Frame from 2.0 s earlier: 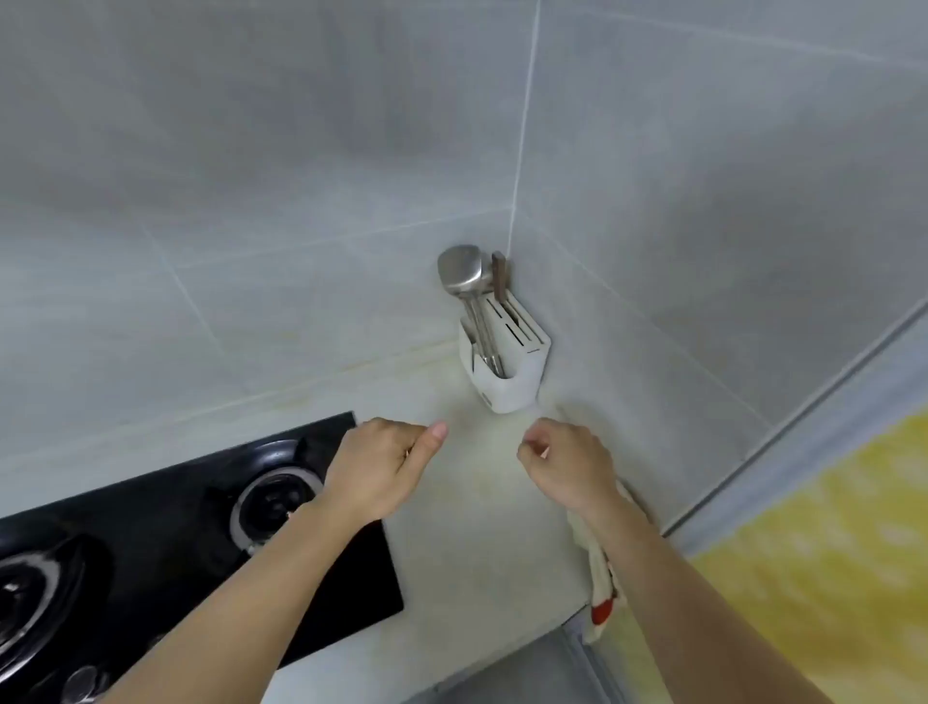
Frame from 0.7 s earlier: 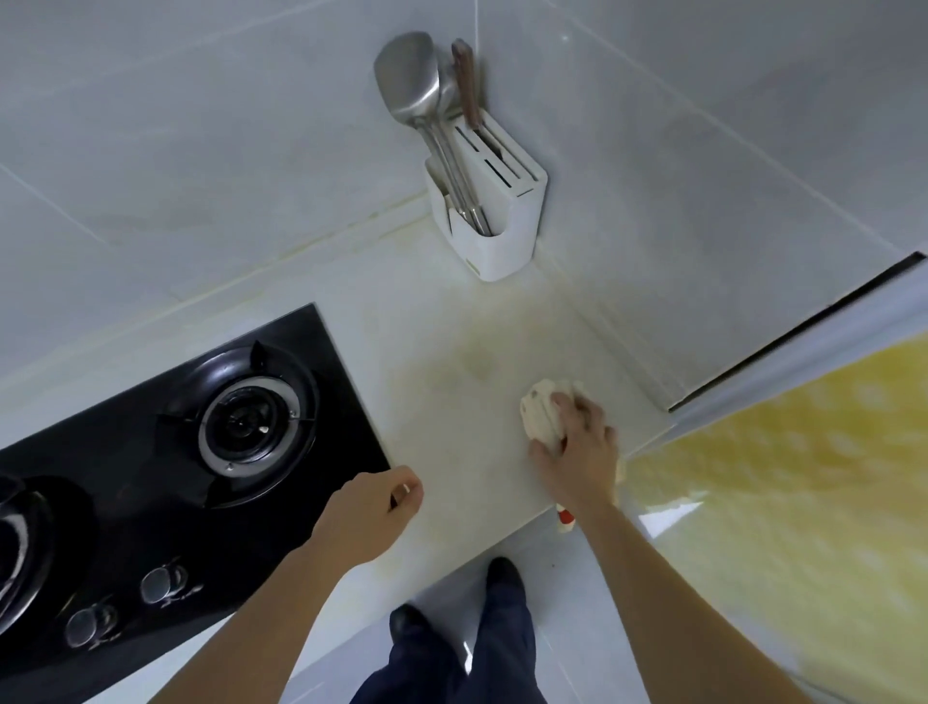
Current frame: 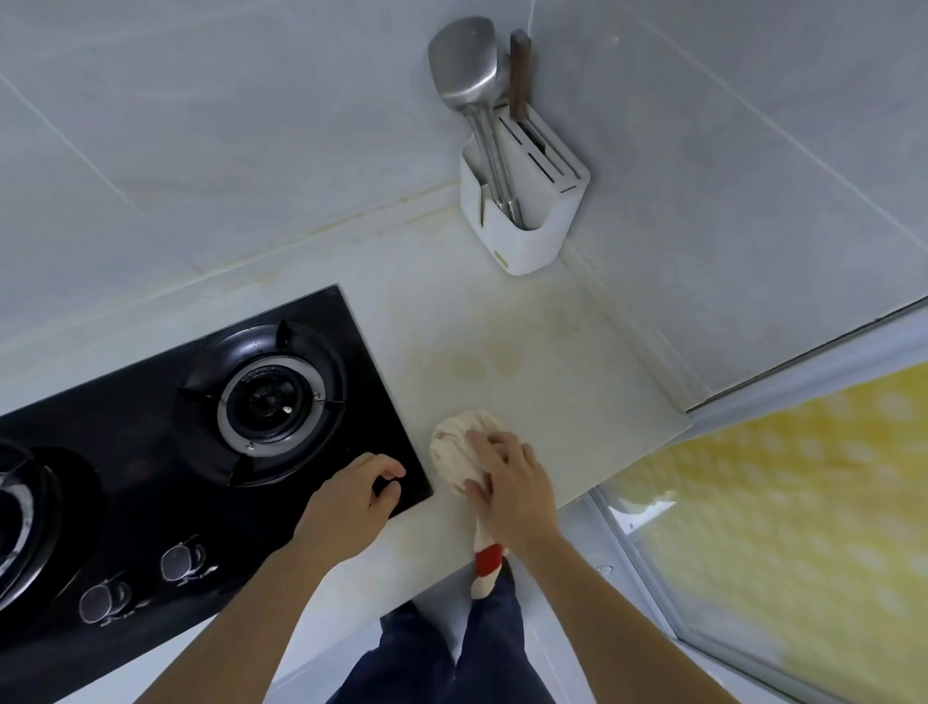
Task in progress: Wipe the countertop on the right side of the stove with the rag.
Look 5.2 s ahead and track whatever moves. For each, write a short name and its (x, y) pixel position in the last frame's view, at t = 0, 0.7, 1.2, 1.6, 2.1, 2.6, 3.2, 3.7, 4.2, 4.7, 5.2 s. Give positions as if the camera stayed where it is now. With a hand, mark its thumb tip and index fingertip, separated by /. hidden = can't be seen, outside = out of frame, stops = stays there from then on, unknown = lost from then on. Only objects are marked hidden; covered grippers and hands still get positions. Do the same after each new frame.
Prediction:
cream rag with red patch: (464, 453) (448, 458) (572, 416) (443, 463) (628, 394) (575, 330) (442, 414) (579, 336) (495, 330) (466, 355) (453, 323)
left hand: (395, 484)/(404, 473) (409, 491)/(444, 440) (418, 445)/(451, 400) (400, 452)/(431, 419) (452, 450)/(471, 420) (436, 425)/(446, 390) (414, 426)/(419, 381) (446, 446)/(448, 403) (472, 478)/(459, 413) (468, 483)/(461, 414) (397, 409)/(397, 373)
right hand: (469, 481)/(473, 436) (438, 508)/(447, 454) (568, 443)/(587, 404) (440, 500)/(444, 466) (627, 413)/(651, 384) (570, 335)/(591, 302) (441, 446)/(436, 406) (585, 352)/(599, 311) (491, 359)/(492, 322) (469, 377)/(464, 343) (456, 349)/(450, 320)

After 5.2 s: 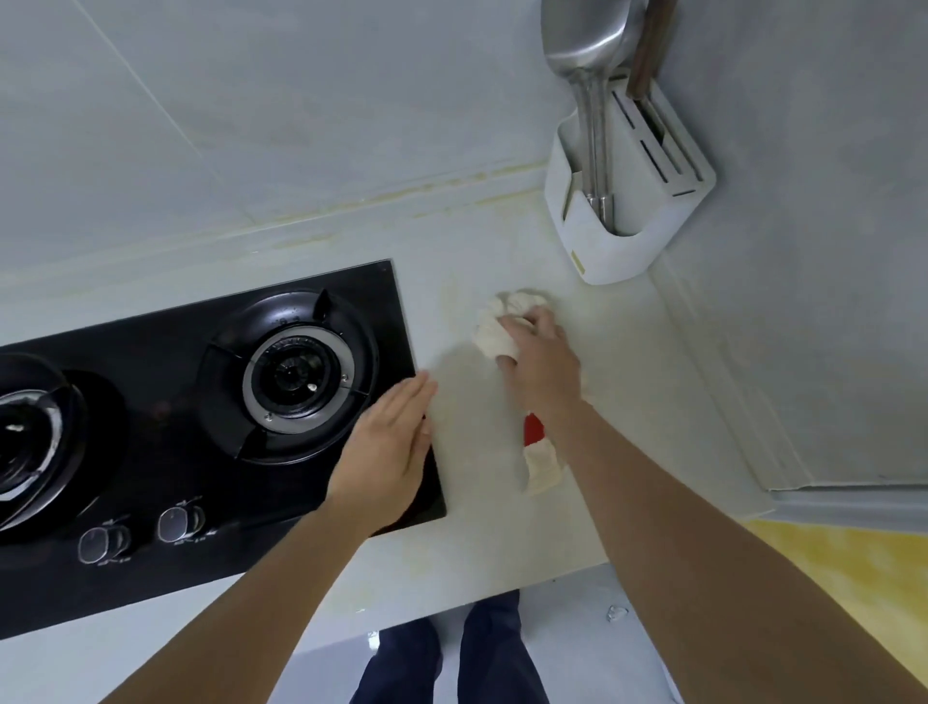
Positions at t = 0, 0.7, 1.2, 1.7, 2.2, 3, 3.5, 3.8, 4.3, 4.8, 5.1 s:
cream rag with red patch: (505, 331) (471, 492) (463, 428) (667, 411) (713, 467) (645, 334) (707, 458) (652, 341) (683, 414) (625, 444) (660, 368)
left hand: (420, 422)/(430, 379) (406, 430)/(418, 397) (419, 466)/(433, 434) (568, 523)/(584, 487) (593, 500)/(609, 474) (525, 492)/(538, 432) (559, 504)/(558, 416) (543, 501)/(557, 417) (546, 496)/(558, 416) (509, 452)/(525, 392) (487, 429)/(467, 347)
right hand: (503, 360)/(503, 324) (482, 543)/(464, 494) (460, 473)/(462, 426) (674, 433)/(685, 400) (721, 501)/(742, 465) (650, 351)/(667, 323) (690, 509)/(727, 476) (653, 364)/(677, 337) (692, 458)/(706, 417) (614, 471)/(645, 444) (649, 394)/(689, 360)

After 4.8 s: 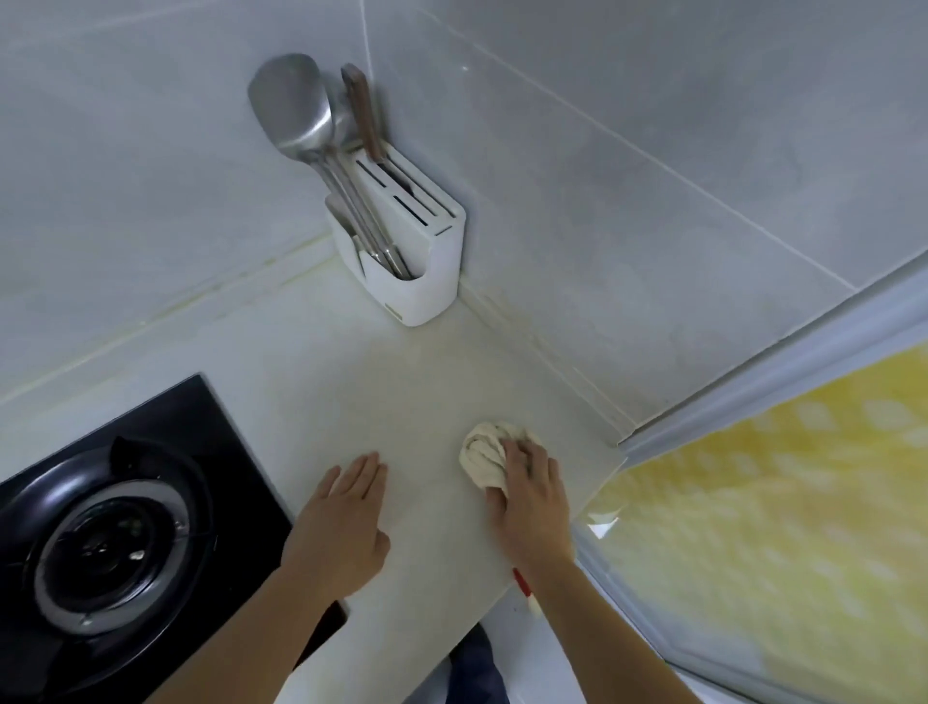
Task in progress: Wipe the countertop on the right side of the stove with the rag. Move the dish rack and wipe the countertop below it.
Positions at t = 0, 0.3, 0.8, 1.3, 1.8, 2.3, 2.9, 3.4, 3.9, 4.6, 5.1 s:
cream rag with red patch: (492, 457) (497, 376) (446, 333) (304, 395) (465, 345) (291, 403) (334, 426) (337, 419) (323, 439) (259, 457) (246, 416)
white utensil rack with spatulas and knife: (400, 240) (400, 240) (400, 240) (400, 240) (400, 240) (400, 240) (397, 240) (396, 245) (399, 265) (373, 338) (380, 376)
left hand: (387, 518)/(383, 452) (359, 505)/(311, 431) (362, 509)/(313, 429) (362, 508)/(310, 428) (364, 510)/(314, 432) (364, 516)/(326, 442) (342, 414)/(285, 405) (360, 413)/(319, 378) (324, 478)/(336, 420) (224, 443)/(252, 423) (196, 373)/(275, 358)
right hand: (492, 487)/(507, 449) (497, 402)/(516, 360) (444, 359)/(454, 323) (306, 428)/(291, 387) (466, 371)/(475, 335) (274, 421)/(293, 388) (416, 237)/(446, 213) (395, 230)/(439, 170) (387, 262)/(429, 213) (392, 334)/(424, 296) (390, 395)/(431, 257)

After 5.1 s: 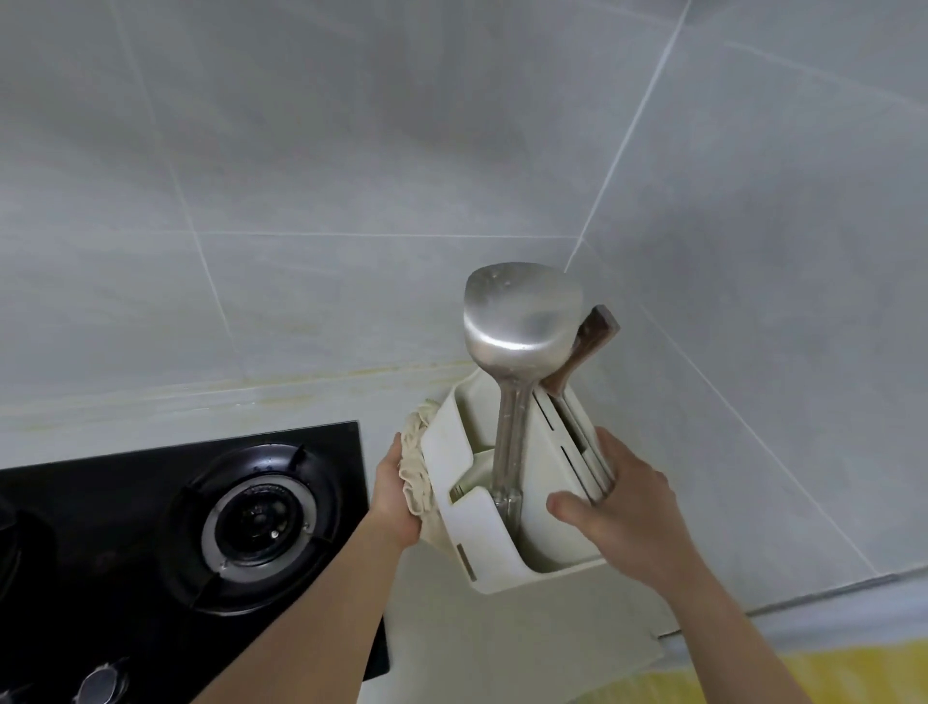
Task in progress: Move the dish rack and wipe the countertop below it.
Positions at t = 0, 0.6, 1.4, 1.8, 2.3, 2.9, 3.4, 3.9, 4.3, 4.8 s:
cream rag with red patch: (418, 472) (440, 494) (462, 570) (455, 577) (471, 574) (448, 479) (456, 497) (473, 542) (479, 561) (456, 533)
white utensil rack with spatulas and knife: (519, 486) (536, 476) (526, 450) (523, 450) (531, 437) (545, 492) (581, 542) (614, 583) (616, 581) (629, 588)
left hand: (407, 432)/(447, 442) (451, 478)/(465, 488) (457, 533)/(473, 539) (448, 526)/(471, 550) (466, 520)/(485, 543) (439, 431)/(471, 444) (445, 449)/(469, 473) (487, 520)/(484, 517) (493, 538)/(484, 520) (464, 551)/(477, 512)
right hand: (551, 503)/(590, 431) (569, 495)/(608, 440) (564, 474)/(591, 449) (546, 465)/(599, 424) (558, 455)/(611, 411) (570, 504)/(609, 459) (609, 549)/(648, 513) (630, 602)/(674, 564) (635, 600)/(692, 559) (502, 620)/(502, 590)

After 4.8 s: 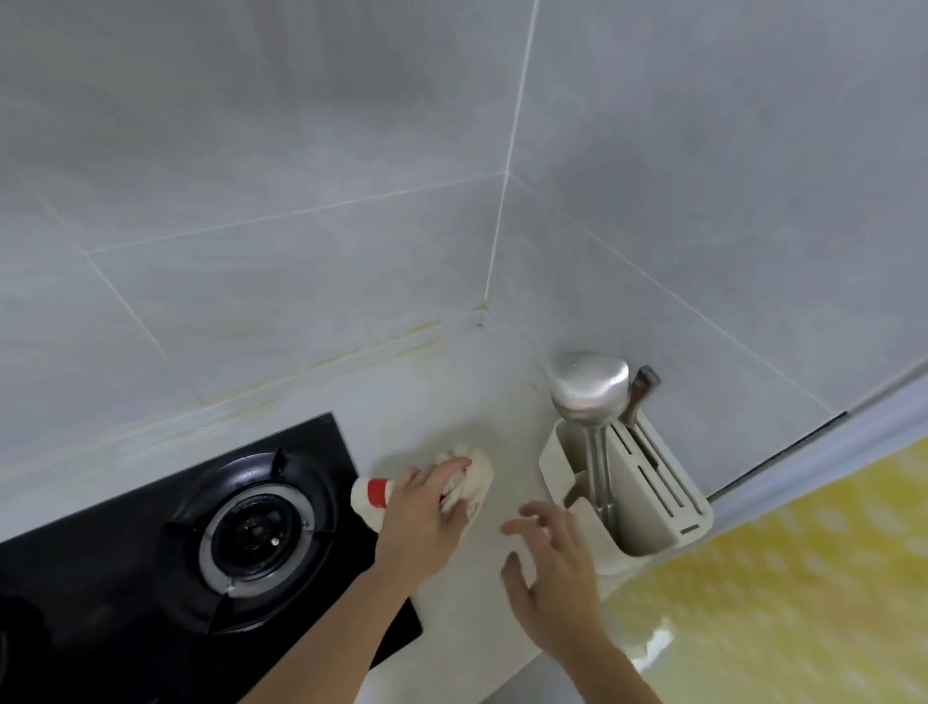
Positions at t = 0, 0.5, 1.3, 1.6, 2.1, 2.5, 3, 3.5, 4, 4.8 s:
cream rag with red patch: (452, 488) (428, 429) (450, 432) (488, 425) (529, 415) (475, 345) (524, 417) (474, 365) (459, 350) (397, 365)
left hand: (464, 502)/(468, 463) (423, 443)/(419, 405) (456, 446)/(461, 422) (494, 432)/(508, 414) (538, 422)/(553, 411) (480, 346)/(488, 335) (541, 431)/(555, 423) (481, 363)/(489, 351) (476, 358)/(486, 343) (410, 366)/(419, 352)
right hand: (514, 553)/(508, 526) (469, 473)/(483, 449) (473, 470)/(482, 444) (470, 468)/(498, 439) (471, 471)/(489, 442) (469, 479)/(495, 445) (468, 479)/(480, 451) (477, 439)/(504, 420) (463, 409)/(499, 410) (464, 404)/(504, 383)

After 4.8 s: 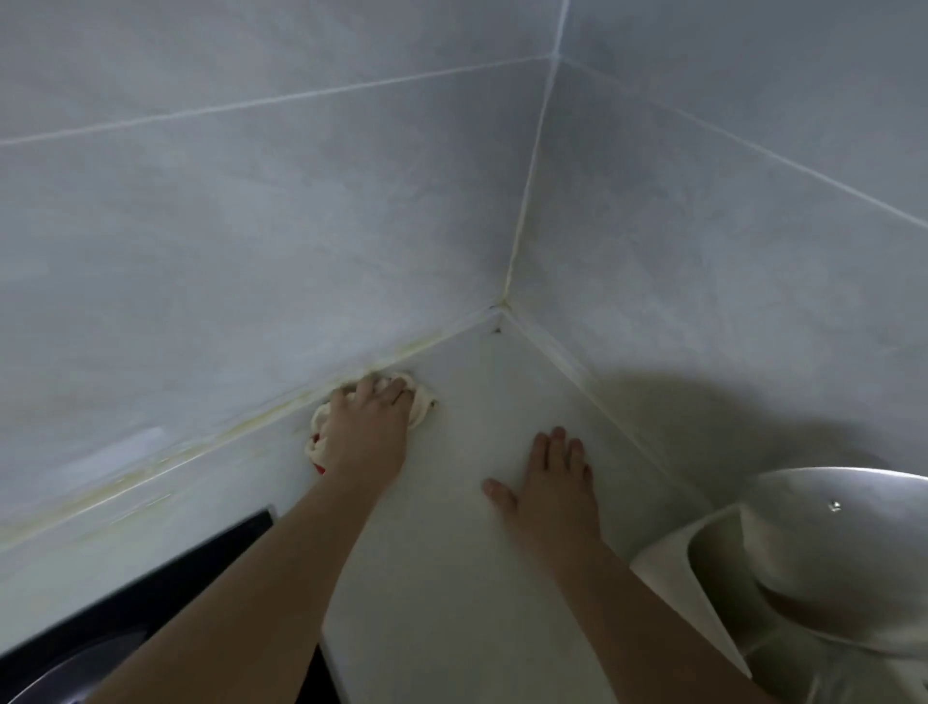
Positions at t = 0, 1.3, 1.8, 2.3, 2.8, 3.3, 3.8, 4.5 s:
cream rag with red patch: (373, 414) (417, 430) (446, 518) outside (362, 514) (359, 434) (485, 341) (428, 349)
left hand: (394, 416)/(408, 388) (449, 440)/(482, 410) (462, 544)/(498, 511) outside (383, 538)/(387, 493) (375, 442)/(380, 408) (513, 348)/(530, 312) (463, 354)/(465, 321)
right hand: (488, 473)/(546, 428) (546, 479)/(544, 432) (544, 469)/(542, 428) (547, 499)/(544, 467) (513, 530)/(532, 479) (477, 460)/(526, 418) (482, 470)/(523, 449) (476, 471)/(521, 454)

